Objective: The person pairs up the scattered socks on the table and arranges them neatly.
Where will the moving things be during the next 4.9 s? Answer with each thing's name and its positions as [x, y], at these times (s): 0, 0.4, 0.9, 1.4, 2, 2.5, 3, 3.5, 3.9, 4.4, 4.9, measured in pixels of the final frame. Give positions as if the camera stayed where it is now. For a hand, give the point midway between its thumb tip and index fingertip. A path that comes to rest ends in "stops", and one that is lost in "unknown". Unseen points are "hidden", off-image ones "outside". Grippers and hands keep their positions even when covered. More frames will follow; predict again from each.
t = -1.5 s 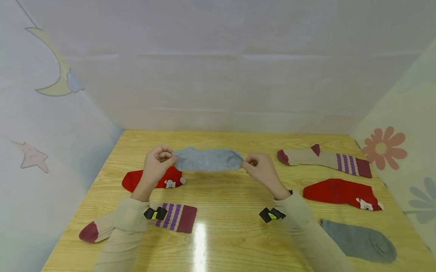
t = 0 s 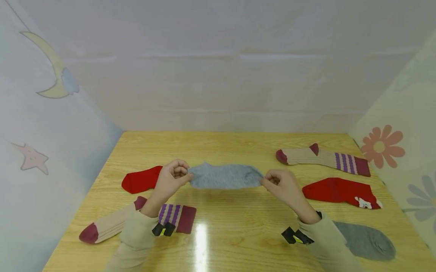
gray ankle sock: [225, 177] [229, 181] [233, 187] [234, 192] [236, 199] [236, 203] [237, 207] stops
left hand: [195, 173] [200, 177] [204, 182] [207, 187] [210, 192] [213, 197] [214, 199] [213, 201] [212, 204] [211, 201] [220, 200]
right hand: [267, 184] [271, 189] [274, 194] [275, 199] [274, 204] [273, 206] [275, 211] [274, 215] [275, 217] [277, 218] [285, 219]

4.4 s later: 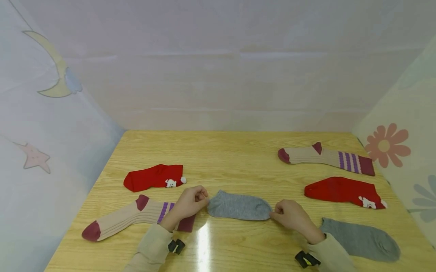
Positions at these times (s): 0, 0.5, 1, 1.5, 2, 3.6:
left hand: [213, 200] [222, 199] [239, 198] [261, 207] [279, 208] [315, 222]
right hand: [279, 218] [287, 218] [301, 220] [321, 223] [341, 226] unknown

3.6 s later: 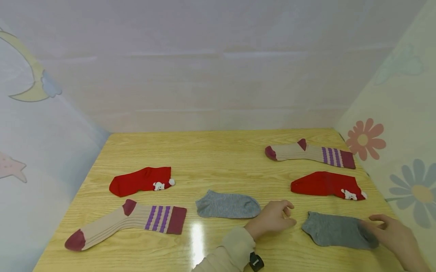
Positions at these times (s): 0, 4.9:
left hand: [301, 216] [311, 227]

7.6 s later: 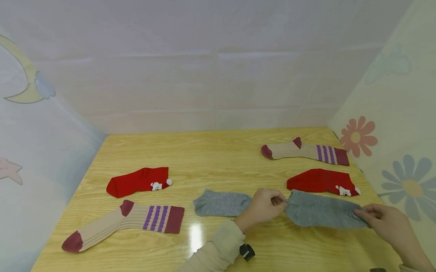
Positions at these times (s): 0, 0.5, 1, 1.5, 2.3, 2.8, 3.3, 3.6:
gray ankle sock: [325, 211] [319, 209] [314, 207] [307, 204] [295, 200] [289, 198] [282, 196] [278, 196]
left hand: [293, 206] [288, 204] [282, 201] [276, 198] [264, 194] [257, 192] [251, 190] [247, 189]
right hand: [363, 214] [358, 212] [351, 210] [345, 207] [332, 202] [324, 200] [317, 198] [313, 198]

